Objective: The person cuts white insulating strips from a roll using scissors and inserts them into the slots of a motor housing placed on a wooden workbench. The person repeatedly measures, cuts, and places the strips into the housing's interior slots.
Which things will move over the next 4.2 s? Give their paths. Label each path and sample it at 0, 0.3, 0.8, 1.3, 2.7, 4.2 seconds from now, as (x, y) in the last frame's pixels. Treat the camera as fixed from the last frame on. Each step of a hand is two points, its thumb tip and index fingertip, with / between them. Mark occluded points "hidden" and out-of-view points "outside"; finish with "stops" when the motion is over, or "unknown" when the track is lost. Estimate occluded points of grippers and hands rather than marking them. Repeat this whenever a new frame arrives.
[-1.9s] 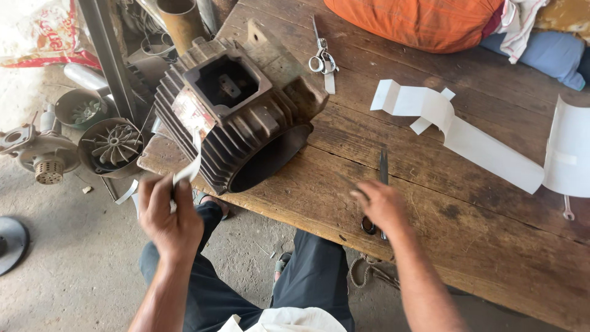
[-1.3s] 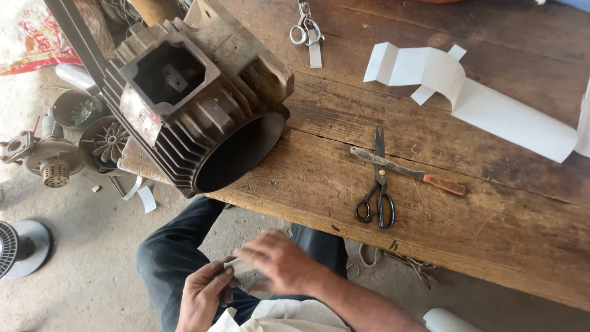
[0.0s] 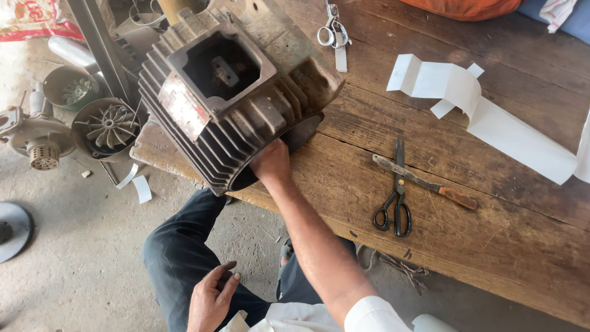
left hand: (237, 275)/(234, 266) (239, 276)/(234, 266) (240, 279)/(235, 268) (242, 283)/(238, 269) (245, 282)/(239, 271) (176, 196)/(177, 192)
right hand: (249, 146)/(248, 145) (246, 142)/(252, 139) (245, 139)/(248, 137) (261, 161)/(268, 153) (255, 140)/(260, 140) (250, 137)/(252, 131)

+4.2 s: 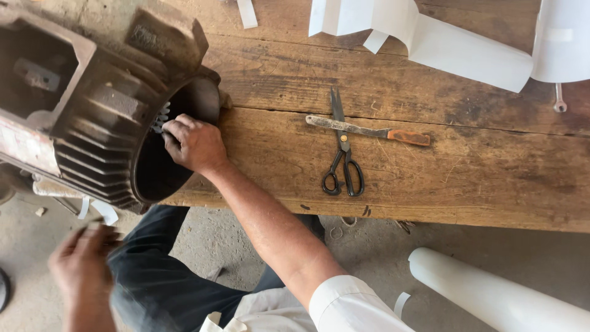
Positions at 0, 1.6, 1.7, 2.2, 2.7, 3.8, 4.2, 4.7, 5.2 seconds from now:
white insulating strip: (376, 41) (376, 41) (376, 41) (376, 41) (374, 37) (167, 256) (159, 300) (185, 308) (187, 310)
black-handled scissors: (343, 144) (343, 144) (343, 144) (386, 134) (377, 144) stops
left hand: (97, 224)/(100, 219) (34, 172)/(30, 169) (34, 177)/(30, 174) (50, 194)/(45, 190) (75, 221)/(69, 218) (197, 247)/(182, 230) (170, 263)/(151, 241) (188, 274)/(185, 265) (194, 271)/(189, 262)
right hand: (164, 135)/(165, 127) (238, 127)/(244, 121) (290, 133)/(306, 113) (376, 142)/(384, 119) (354, 58)/(376, 37) (224, 276)/(207, 267) (183, 264)/(179, 252) (196, 262)/(190, 258) (204, 260)/(200, 254)

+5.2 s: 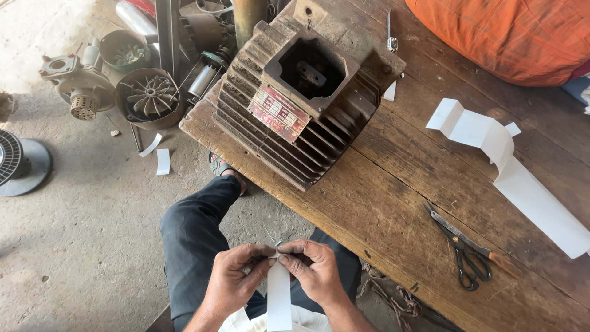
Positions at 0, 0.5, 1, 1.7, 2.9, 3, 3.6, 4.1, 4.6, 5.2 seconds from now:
finned metal motor housing: (300, 97) (300, 97) (300, 97) (300, 97) (300, 97) (300, 97) (303, 103) (298, 100) (301, 120) (288, 117)
white insulating strip: (278, 295) (271, 299) (239, 284) (235, 254) (267, 294) (262, 289) (250, 292) (238, 287) (239, 286) (232, 238)
left hand: (273, 264)/(272, 254) (271, 267)/(272, 259) (259, 267)/(259, 262) (256, 254)/(252, 253) (269, 270)/(263, 273) (263, 265)/(259, 267) (254, 275)/(252, 277) (247, 268)/(248, 269) (249, 264)/(248, 266) (245, 237)/(246, 239)
right hand: (282, 260)/(280, 253) (278, 263)/(279, 258) (265, 261)/(268, 260) (271, 254)/(274, 249) (278, 273)/(281, 268) (277, 264)/(280, 261) (393, 49)/(396, 46) (402, 68)/(394, 87) (385, 153)/(390, 133) (330, 180)/(342, 160)

